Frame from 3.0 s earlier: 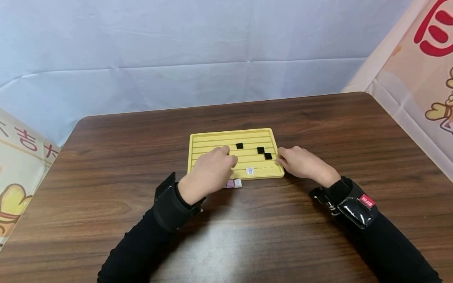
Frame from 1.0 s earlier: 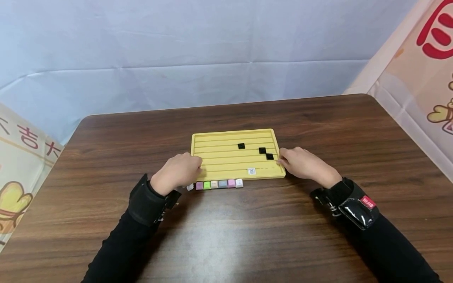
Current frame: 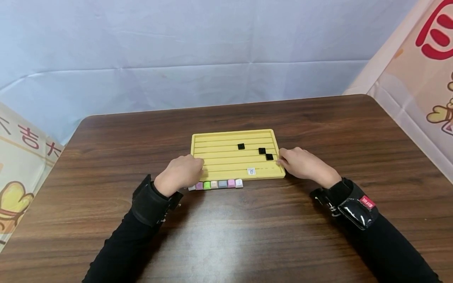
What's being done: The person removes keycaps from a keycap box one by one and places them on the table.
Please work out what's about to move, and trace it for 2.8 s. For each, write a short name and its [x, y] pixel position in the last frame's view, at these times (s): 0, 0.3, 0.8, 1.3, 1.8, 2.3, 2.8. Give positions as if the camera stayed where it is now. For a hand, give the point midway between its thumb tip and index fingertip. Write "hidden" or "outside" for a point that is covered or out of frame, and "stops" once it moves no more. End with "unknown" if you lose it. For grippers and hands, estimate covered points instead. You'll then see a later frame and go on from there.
left hand: [207, 175] [209, 176] [207, 171] [200, 164] stops

